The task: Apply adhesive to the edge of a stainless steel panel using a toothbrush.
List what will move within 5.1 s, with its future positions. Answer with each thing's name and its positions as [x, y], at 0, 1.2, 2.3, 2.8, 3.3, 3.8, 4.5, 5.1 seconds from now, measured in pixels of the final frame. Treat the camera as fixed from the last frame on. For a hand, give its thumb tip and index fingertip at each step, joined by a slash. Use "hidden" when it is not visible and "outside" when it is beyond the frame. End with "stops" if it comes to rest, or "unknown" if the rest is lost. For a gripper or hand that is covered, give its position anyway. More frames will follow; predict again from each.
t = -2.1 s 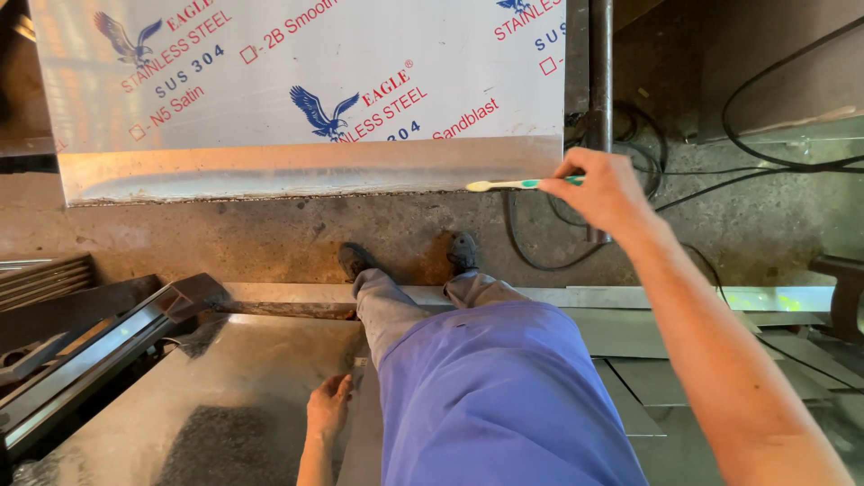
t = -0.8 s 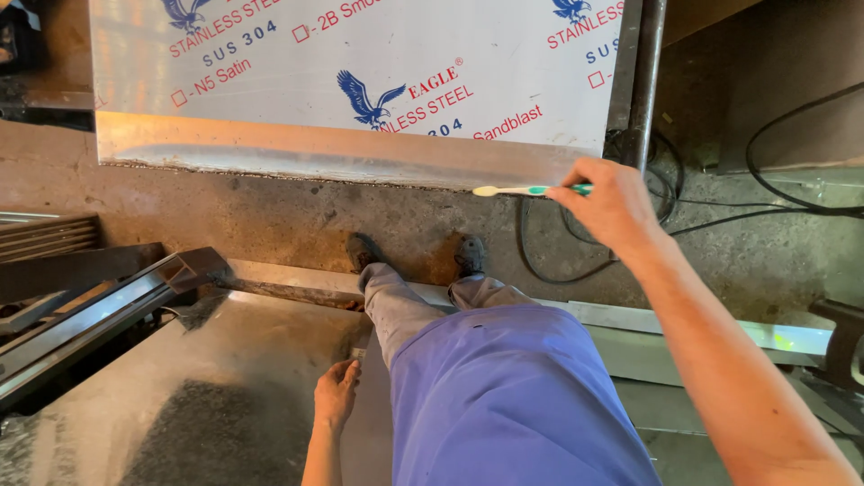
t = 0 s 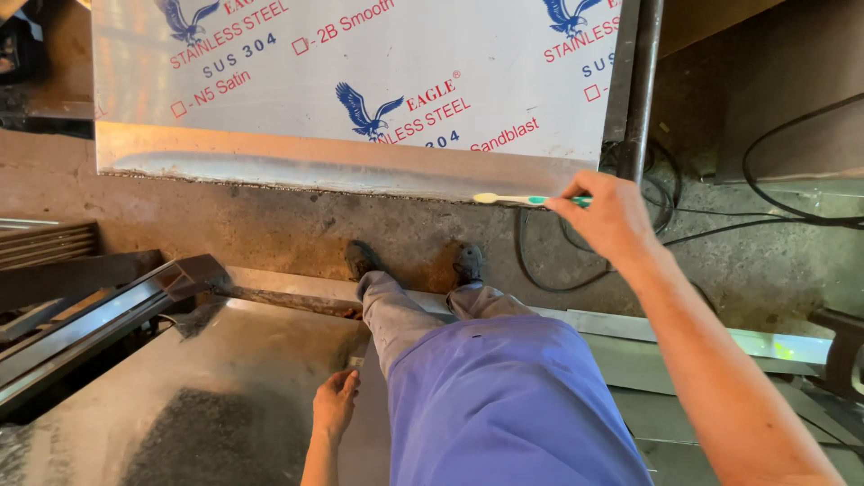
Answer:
white and green toothbrush: [532, 200] [433, 200] [415, 196] [382, 195] [343, 193] [334, 198] [307, 195] [312, 194]
left hand: [355, 373]/[355, 374] [346, 386]/[348, 386] [295, 390]/[297, 392] [242, 357]/[246, 359] [202, 339]/[208, 341] [205, 341]/[211, 343] [198, 346]/[204, 348] [195, 347]/[201, 350]
right hand: [549, 205]/[568, 198] [450, 204]/[470, 198] [430, 202]/[452, 198] [393, 202]/[416, 198] [358, 199]/[380, 196] [346, 205]/[369, 204] [321, 204]/[345, 202] [321, 202]/[344, 200]

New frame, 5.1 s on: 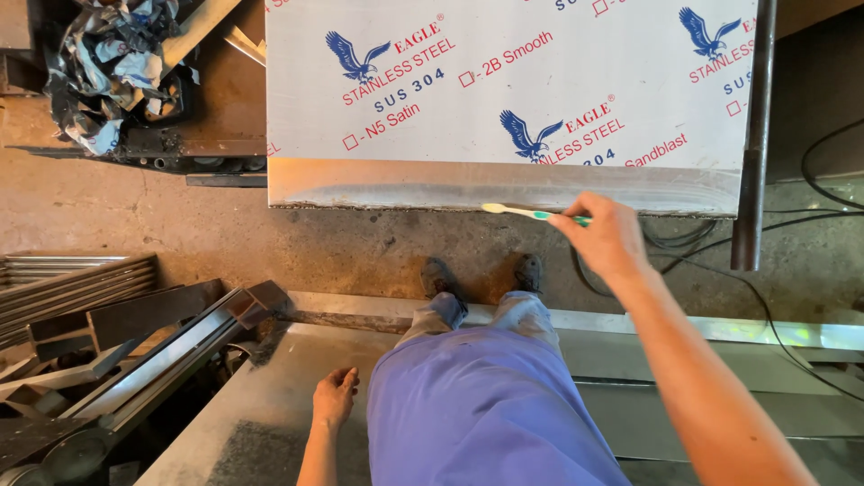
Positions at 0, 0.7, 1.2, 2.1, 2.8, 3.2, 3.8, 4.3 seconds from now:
white and green toothbrush: [536, 215] [500, 212] [453, 214] [465, 211] [463, 226] [455, 211] [446, 213] [434, 216]
left hand: [355, 370]/[353, 372] [353, 379]/[352, 381] stops
right hand: [551, 221]/[570, 218] [511, 216]/[531, 212] [470, 217]/[490, 214] [476, 215]/[496, 212] [477, 226]/[497, 223] [472, 217]/[491, 213] [463, 218]/[482, 214] [452, 220]/[470, 215]

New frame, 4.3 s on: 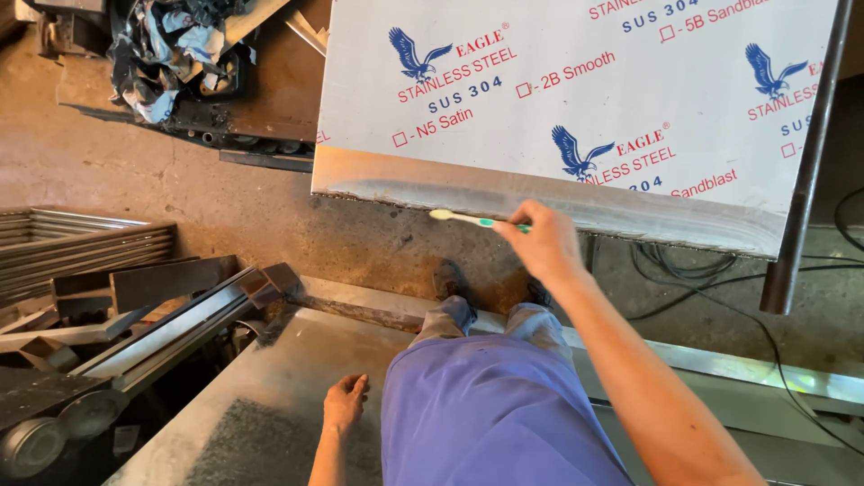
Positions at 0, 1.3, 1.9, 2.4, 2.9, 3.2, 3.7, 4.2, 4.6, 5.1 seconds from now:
white and green toothbrush: [481, 221] [479, 211] [437, 205] [626, 229] [799, 262] [862, 269] outside [861, 301] [841, 321] [828, 305]
left hand: [364, 376]/[363, 378] [375, 399]/[377, 403] [381, 413]/[382, 416] [387, 371]/[387, 375] [443, 356]/[438, 357] [453, 354]/[446, 355] [511, 330]/[496, 331] [521, 332]/[505, 332] [503, 300]/[491, 300] [473, 304]/[462, 303]
right hand: [498, 227]/[516, 224] [490, 209]/[510, 199] [454, 204]/[472, 194] [645, 230]/[668, 224] [821, 268]/[850, 269] outside outside outside/[858, 321] [842, 330]/[812, 324] [832, 310]/[804, 303]

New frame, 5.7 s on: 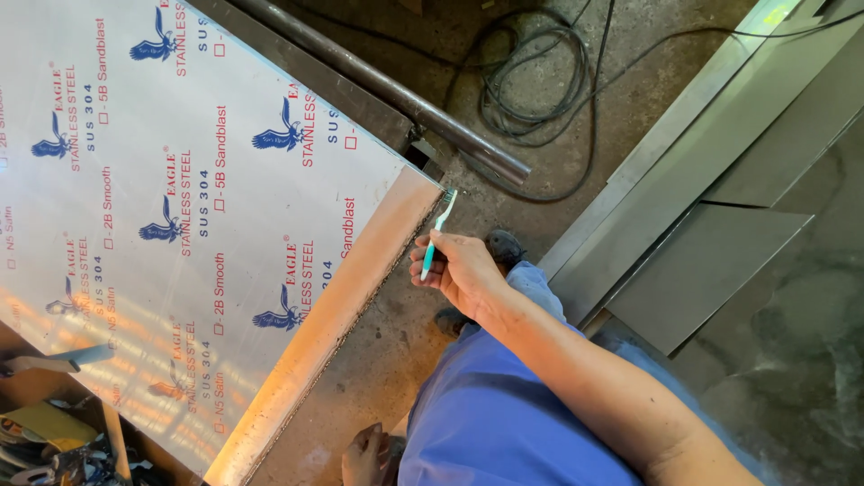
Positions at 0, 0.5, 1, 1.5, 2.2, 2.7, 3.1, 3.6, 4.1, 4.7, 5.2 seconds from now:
white and green toothbrush: [435, 236] [453, 235] [455, 232] [476, 215] [486, 171] [481, 172] [481, 172] [481, 177] [480, 180] [294, 411] outside
left hand: [377, 425]/[380, 426] [380, 427]/[386, 428] [389, 425]/[393, 425] [400, 427]/[403, 429] [419, 440]/[414, 452] [421, 437]/[416, 447] [420, 436]/[415, 448] [420, 439]/[416, 449] [429, 439]/[428, 447] outside outside
right hand: [437, 228]/[422, 243] [455, 232]/[440, 245] [458, 233]/[442, 246] [478, 218]/[469, 237] [496, 182]/[491, 205] [495, 182]/[490, 204] [493, 184]/[489, 206] [492, 188]/[487, 211] [487, 191]/[482, 211] [306, 416]/[307, 403] outside

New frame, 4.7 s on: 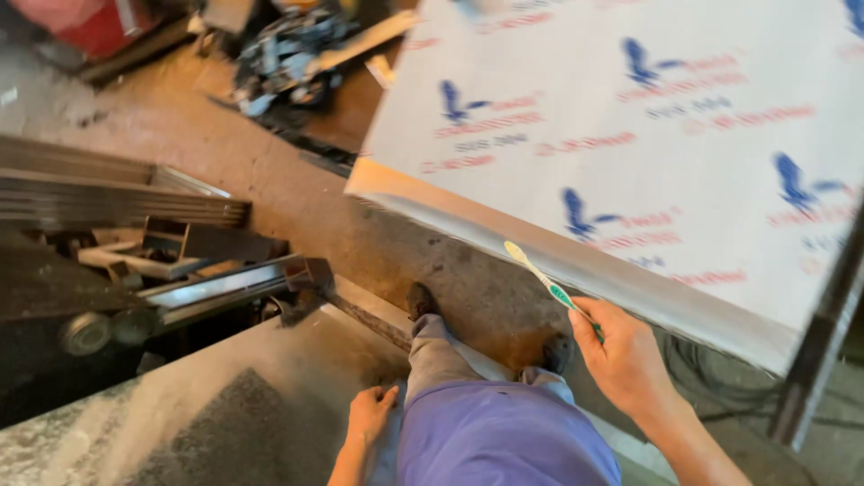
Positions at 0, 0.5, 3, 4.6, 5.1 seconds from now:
white and green toothbrush: [555, 289] [318, 258] [817, 272] outside outside
left hand: [396, 388]/[387, 404] [350, 393]/[356, 403] [406, 164]/[401, 160] unknown
right hand: [574, 314]/[573, 301] [320, 277]/[323, 283] [838, 308]/[831, 299] outside outside

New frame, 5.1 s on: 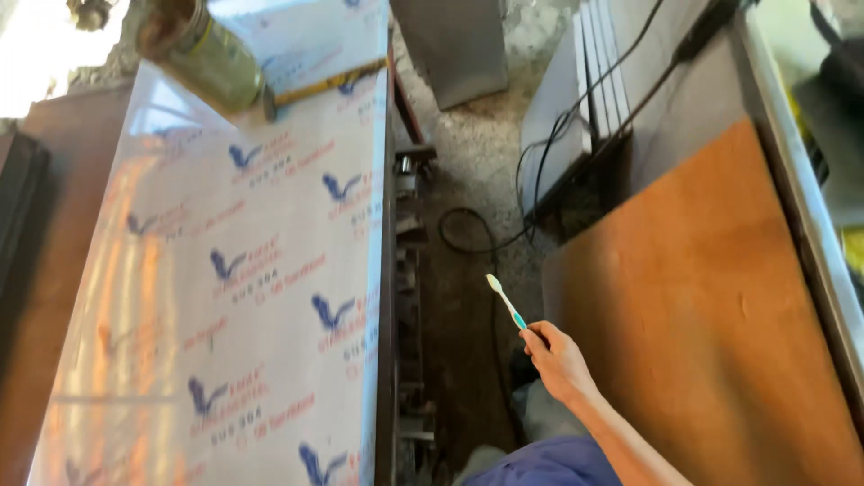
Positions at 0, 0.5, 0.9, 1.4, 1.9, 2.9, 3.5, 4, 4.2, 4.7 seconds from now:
white and green toothbrush: [514, 315] [490, 127] [449, 15] [409, 14] [407, 8] outside [404, 7] [413, 43] stops
right hand: [526, 331]/[523, 336] [497, 134]/[492, 140] [457, 23]/[459, 31] [411, 12]/[405, 23] [408, 4]/[403, 15] outside/[402, 6] [405, 4]/[401, 16] [419, 42]/[417, 51] stops

